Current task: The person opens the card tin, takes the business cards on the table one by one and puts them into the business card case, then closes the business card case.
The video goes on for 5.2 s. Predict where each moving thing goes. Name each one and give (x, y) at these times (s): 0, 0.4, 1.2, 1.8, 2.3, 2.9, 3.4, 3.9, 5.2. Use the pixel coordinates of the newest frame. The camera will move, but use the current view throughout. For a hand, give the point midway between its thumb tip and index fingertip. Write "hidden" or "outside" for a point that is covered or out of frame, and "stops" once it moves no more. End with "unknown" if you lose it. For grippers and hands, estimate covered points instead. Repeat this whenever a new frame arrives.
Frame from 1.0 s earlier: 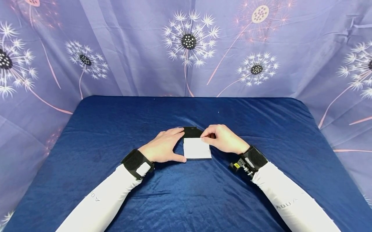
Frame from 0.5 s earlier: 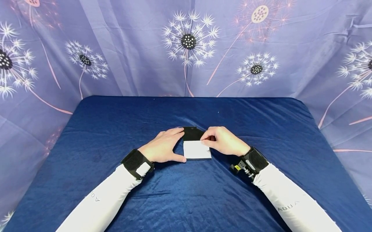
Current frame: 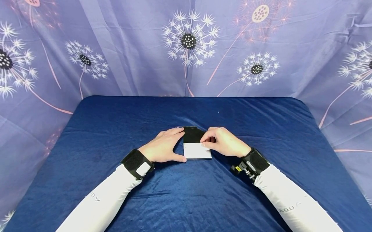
right hand: (204, 145) (203, 146) (210, 143) (212, 146) (212, 152) (213, 150) (213, 140) (211, 138) (212, 145)

